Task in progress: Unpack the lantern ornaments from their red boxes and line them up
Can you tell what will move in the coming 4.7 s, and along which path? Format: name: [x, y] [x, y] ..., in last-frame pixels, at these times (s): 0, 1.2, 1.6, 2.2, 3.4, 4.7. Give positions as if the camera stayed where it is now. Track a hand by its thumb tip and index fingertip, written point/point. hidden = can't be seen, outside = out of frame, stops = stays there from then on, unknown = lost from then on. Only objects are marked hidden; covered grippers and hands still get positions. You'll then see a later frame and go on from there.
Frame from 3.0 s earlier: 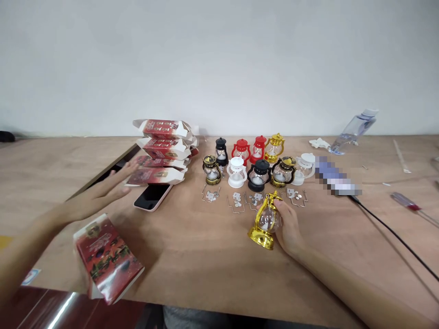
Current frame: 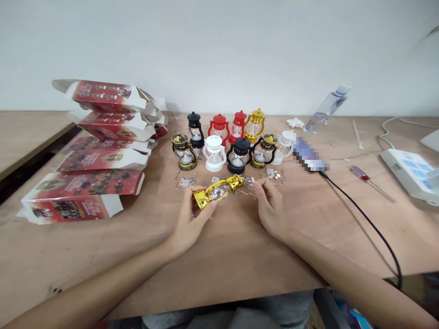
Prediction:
gold lantern ornament: [217, 192] [216, 202] [217, 206] [199, 210] [197, 206] [201, 209]
left hand: [217, 203]/[207, 194] [201, 191]/[203, 197] [205, 194]/[203, 195] [215, 213]/[203, 196] [214, 209]/[215, 196] [216, 209]/[224, 199]

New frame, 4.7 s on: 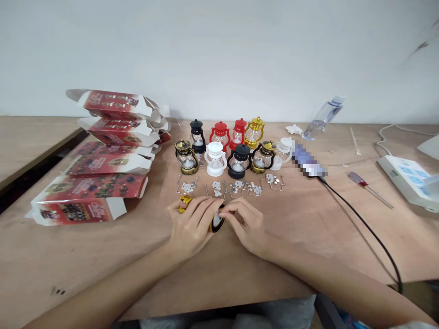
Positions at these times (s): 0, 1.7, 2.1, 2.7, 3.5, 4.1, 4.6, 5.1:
left hand: [217, 213]/[224, 203] [205, 207]/[215, 197] [208, 210]/[216, 197] [209, 210]/[215, 197] [216, 218]/[225, 206] [215, 215]/[225, 205] [218, 214]/[223, 203] [218, 213]/[221, 201]

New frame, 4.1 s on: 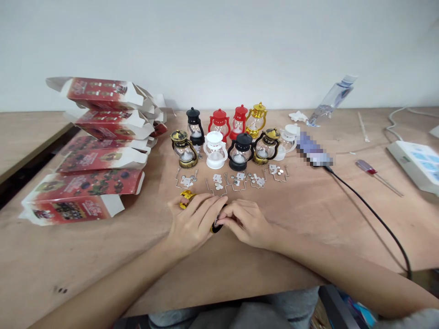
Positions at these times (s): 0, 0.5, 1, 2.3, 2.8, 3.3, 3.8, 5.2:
gold lantern ornament: [204, 209] [203, 208] [202, 207] [202, 204] [204, 205] [191, 194] stops
left hand: [217, 210]/[226, 199] [220, 209]/[225, 197] [219, 207]/[222, 195] [217, 203]/[222, 192] [216, 205]/[226, 195] [207, 193]/[208, 181] stops
right hand: [219, 221]/[223, 223] [220, 218]/[222, 220] [224, 215]/[223, 218] [221, 216]/[219, 217] [222, 216]/[219, 218] [223, 228]/[231, 232] [191, 253]/[198, 243] [207, 231]/[214, 231]

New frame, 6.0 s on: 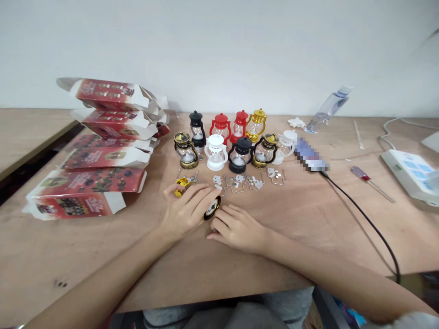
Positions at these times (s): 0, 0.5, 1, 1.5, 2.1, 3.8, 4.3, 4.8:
gold lantern ornament: [198, 198] [196, 197] [195, 196] [196, 196] [194, 195] hidden [286, 133] hidden
right hand: [206, 237]/[217, 229] [204, 241]/[218, 238] [206, 243]/[219, 242] [206, 245]/[219, 244] [209, 246]/[222, 244] [270, 107]/[258, 107] [316, 109]/[302, 101] unknown

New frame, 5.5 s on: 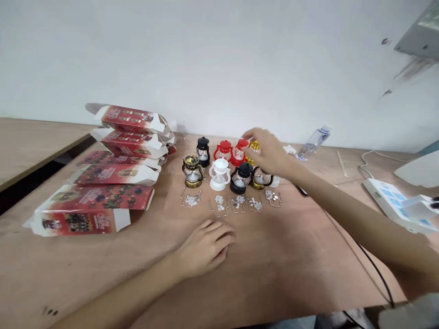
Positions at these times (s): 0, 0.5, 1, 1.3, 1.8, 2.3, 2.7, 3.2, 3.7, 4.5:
white lantern ornament: [220, 175] [221, 175] [219, 257] [208, 234] [212, 227] [206, 220] [212, 227] [214, 231] [212, 226] [211, 231]
left hand: [227, 247]/[235, 244] [227, 249]/[236, 244] [229, 253]/[220, 218] [215, 227]/[215, 215] [216, 223]/[216, 214] [212, 220]/[208, 208] [218, 221]/[215, 214] [221, 227]/[218, 215] [224, 233]/[217, 217] [219, 245]/[222, 218]
right hand: [246, 149]/[244, 138] [223, 176]/[221, 166] [226, 216]/[222, 228] [226, 207]/[223, 209] [221, 210]/[219, 211] [236, 203]/[234, 205] [232, 233]/[226, 233] [228, 231]/[218, 238] [234, 222]/[225, 225] [233, 226]/[225, 228]

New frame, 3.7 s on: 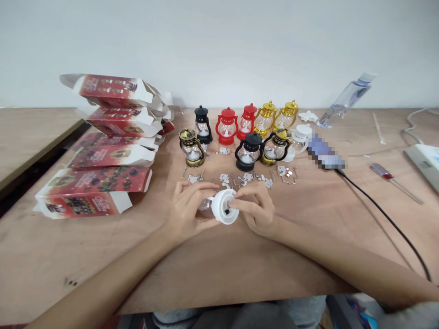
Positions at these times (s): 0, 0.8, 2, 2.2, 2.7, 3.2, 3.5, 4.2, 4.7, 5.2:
white lantern ornament: [214, 207] [212, 211] [203, 210] [204, 211] [207, 212] [209, 215] stops
silver button battery: hidden hidden [221, 187] [221, 188] [226, 219] [222, 215] [222, 215] hidden hidden hidden
left hand: [227, 213]/[218, 197] [221, 227]/[223, 199] [203, 181]/[201, 199] [204, 181]/[201, 200] [206, 182]/[204, 201] [208, 183]/[207, 203] [209, 183]/[206, 203] stops
right hand: [237, 202]/[227, 206] [236, 206]/[227, 209] [225, 186]/[225, 186] [223, 189]/[221, 187] [234, 216]/[228, 216] [231, 213]/[223, 219] [227, 214]/[223, 215] [231, 188]/[230, 186] [243, 195]/[238, 195] [236, 191]/[235, 193]

